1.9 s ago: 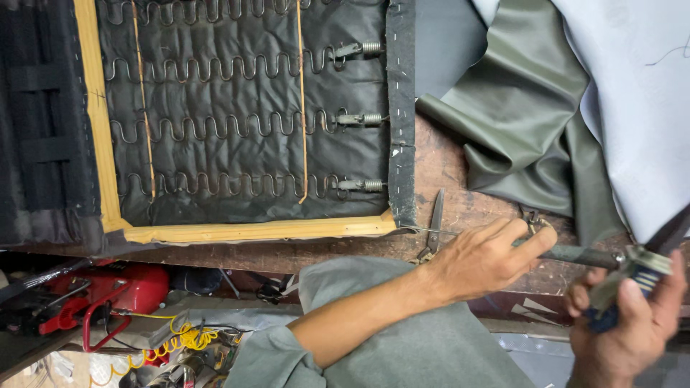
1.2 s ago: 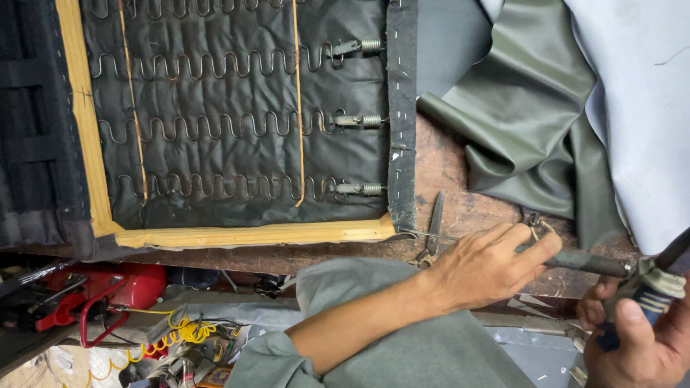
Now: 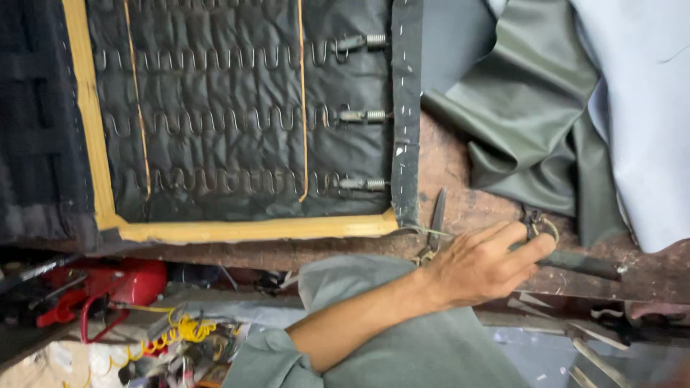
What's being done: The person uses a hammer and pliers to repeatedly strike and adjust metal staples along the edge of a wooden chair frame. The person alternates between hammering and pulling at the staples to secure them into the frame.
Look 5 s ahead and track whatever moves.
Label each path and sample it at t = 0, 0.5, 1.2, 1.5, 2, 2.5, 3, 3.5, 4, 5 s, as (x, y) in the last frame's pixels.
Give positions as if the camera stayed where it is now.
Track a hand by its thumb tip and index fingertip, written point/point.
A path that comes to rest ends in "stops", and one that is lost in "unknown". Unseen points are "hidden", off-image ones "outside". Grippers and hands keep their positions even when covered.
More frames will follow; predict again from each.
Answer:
long screwdriver with dark green handle: (534, 255) (535, 252) (512, 234) (511, 235) (512, 236) (518, 242) (512, 240) (489, 224) (499, 220) (489, 246)
blue-handled needle-nose pliers: (666, 344) (666, 370) (688, 322) (637, 323) (616, 291) (665, 298) (651, 292) (642, 286) (621, 232) (543, 230)
left hand: (532, 267)/(547, 244) (530, 259)/(545, 239) (532, 242)/(522, 227) (519, 246)/(512, 232) (520, 239)/(514, 229) (537, 254)/(529, 237) (528, 241)/(523, 234) (509, 225)/(502, 222) (518, 222)/(512, 216) (476, 244)/(463, 236)
right hand: (629, 299)/(638, 286) (649, 316)/(642, 315) (641, 325)/(688, 311) (581, 295)/(612, 287) (579, 288)/(637, 282) (628, 297)/(687, 275) (642, 294)/(643, 277) (639, 296)/(648, 277) (586, 229)/(603, 218) (527, 239)/(566, 214)

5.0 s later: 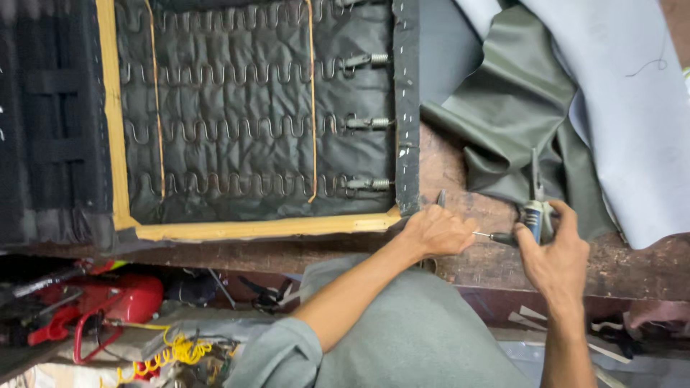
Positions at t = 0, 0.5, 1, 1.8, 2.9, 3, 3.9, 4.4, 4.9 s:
long screwdriver with dark green handle: (485, 235) (477, 223) (485, 224) (492, 228) (482, 217) (486, 211) (501, 210) (504, 223) (477, 211)
blue-handled needle-nose pliers: (535, 210) (511, 198) (519, 196) (478, 180) stops
left hand: (473, 234)/(461, 228) (458, 225)/(450, 228) (431, 223)/(440, 208) (401, 229)/(388, 207) (404, 224)/(390, 205) (403, 224)/(390, 205) (403, 225)/(397, 201) stops
right hand: (521, 225)/(554, 201) (497, 209)/(516, 192) (506, 213)/(532, 192) (473, 233)/(465, 214) (474, 229)/(444, 213) (475, 218)/(445, 206) (473, 221)/(448, 211) (461, 223)/(449, 214) (445, 216)/(439, 205)

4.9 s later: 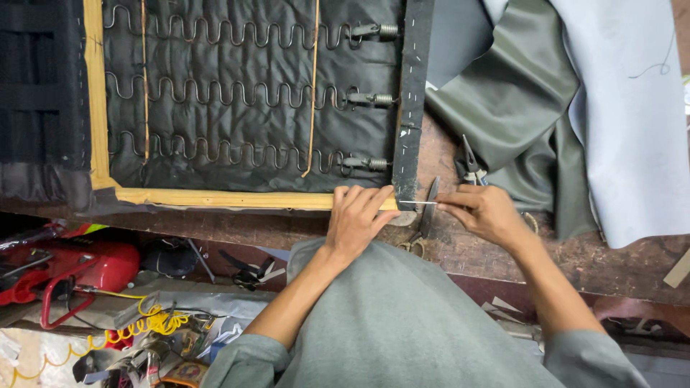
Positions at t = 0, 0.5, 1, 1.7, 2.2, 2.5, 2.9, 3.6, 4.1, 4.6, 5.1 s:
long screwdriver with dark green handle: (474, 205) (475, 209) (475, 205) (484, 212) (491, 221) (497, 231) (511, 227) (481, 249) (484, 248) (484, 248) (497, 249)
left hand: (398, 216)/(390, 188) (401, 216)/(392, 196) (400, 216)/(392, 198) (397, 214)/(388, 195) (395, 212)/(386, 193) (395, 212)/(387, 192) (396, 213)/(388, 193) (458, 252)/(469, 242) (448, 231)/(459, 225) (440, 231)/(459, 225) (500, 266)/(515, 234)
right hand: (441, 208)/(436, 197) (438, 208)/(441, 204) (439, 208)/(444, 204) (439, 209)/(440, 202) (433, 209)/(438, 207) (433, 208)/(435, 209) (460, 215)/(461, 206) (479, 258)/(472, 221) (507, 277)/(501, 251) (511, 275)/(505, 251) (515, 268)/(533, 233)

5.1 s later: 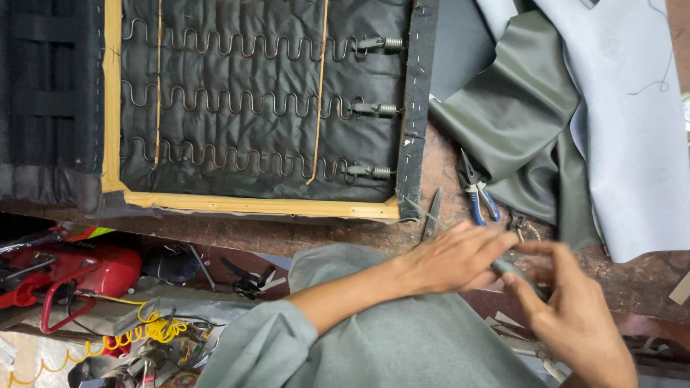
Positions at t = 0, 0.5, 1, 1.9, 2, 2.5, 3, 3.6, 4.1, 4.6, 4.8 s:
long screwdriver with dark green handle: (491, 258) (504, 238) (505, 228) (510, 220) (516, 233) (512, 231) (509, 223) (504, 224) (485, 210) (482, 207) (523, 216)
blue-handled needle-nose pliers: (474, 186) (474, 186) (523, 220) outside outside (678, 326) (595, 278) (593, 279) (638, 297) (619, 283) (615, 278)
left hand: (493, 275)/(507, 242) (513, 248)/(503, 227) (517, 234)/(506, 215) (519, 238)/(508, 214) (522, 243)/(509, 220) (519, 243)/(506, 222) (518, 239)/(504, 217) (516, 233)/(505, 212) (494, 212)/(489, 211) (500, 208)/(496, 209) (523, 211)/(520, 207)
right hand: (508, 277)/(526, 242) (520, 206)/(530, 184) (497, 208)/(496, 199) (640, 312)/(656, 300) (662, 322)/(666, 311) (626, 306)/(646, 309) (597, 312)/(636, 297) (581, 306)/(645, 286) (581, 306)/(651, 291) (569, 290)/(633, 273) (567, 287)/(630, 271)

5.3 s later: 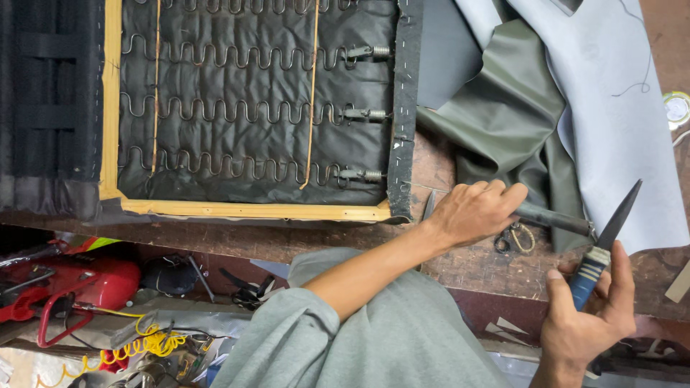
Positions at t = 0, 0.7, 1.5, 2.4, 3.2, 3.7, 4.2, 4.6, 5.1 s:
long screwdriver with dark green handle: (511, 208) (498, 208) (498, 204) (490, 205) (487, 211) (487, 209) (494, 209) (499, 205) (493, 209)
blue-handled needle-nose pliers: (595, 260) (583, 256) (644, 301) (635, 279) (635, 285) (570, 250) (629, 270) (663, 308) (626, 283)
left hand: (517, 213)/(507, 198) (509, 213)/(492, 198) (505, 211)/(490, 194) (493, 202)/(490, 200) (494, 213)/(489, 207) (496, 211)/(493, 204) (503, 211)/(498, 201) (501, 210)/(497, 197) (495, 208)/(494, 199)
right hand: (553, 274)/(610, 252) (543, 271)/(598, 244) (573, 283)/(635, 259) (574, 285)/(663, 271) (579, 293)/(662, 277) (551, 278)/(602, 247) (583, 272)/(657, 266) (588, 283)/(650, 261) (577, 285)/(631, 260)

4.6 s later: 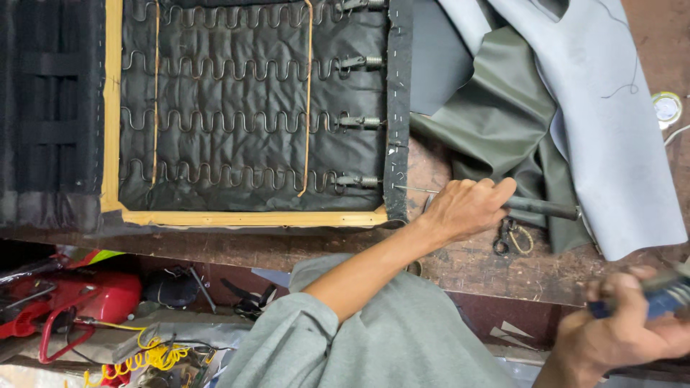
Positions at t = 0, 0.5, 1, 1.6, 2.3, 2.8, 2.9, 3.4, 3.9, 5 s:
long screwdriver with dark green handle: (498, 200) (493, 205) (468, 206) (466, 200) (475, 213) (481, 207) (476, 206) (474, 200) (467, 205) (485, 208)
blue-handled needle-nose pliers: (666, 291) (629, 271) (633, 275) (508, 239) (550, 259) (583, 258) (537, 240) (554, 246) (551, 257) (517, 245)
left hand: (501, 206)/(496, 192) (495, 204)/(493, 194) (481, 201)/(475, 203) (480, 202)/(474, 202) (483, 216)/(478, 215) (487, 208)/(484, 203) (484, 204)/(480, 202) (479, 203)/(476, 201) (478, 208)/(476, 203) (489, 212)/(488, 200)
right hand: (590, 270)/(650, 245) (580, 275)/(633, 248) (581, 285)/(651, 267) (510, 256)/(533, 232) (524, 265)/(570, 253) (539, 261)/(588, 249) (528, 261)/(566, 241) (541, 255)/(573, 235) (531, 265)/(557, 240) (499, 267)/(525, 240)

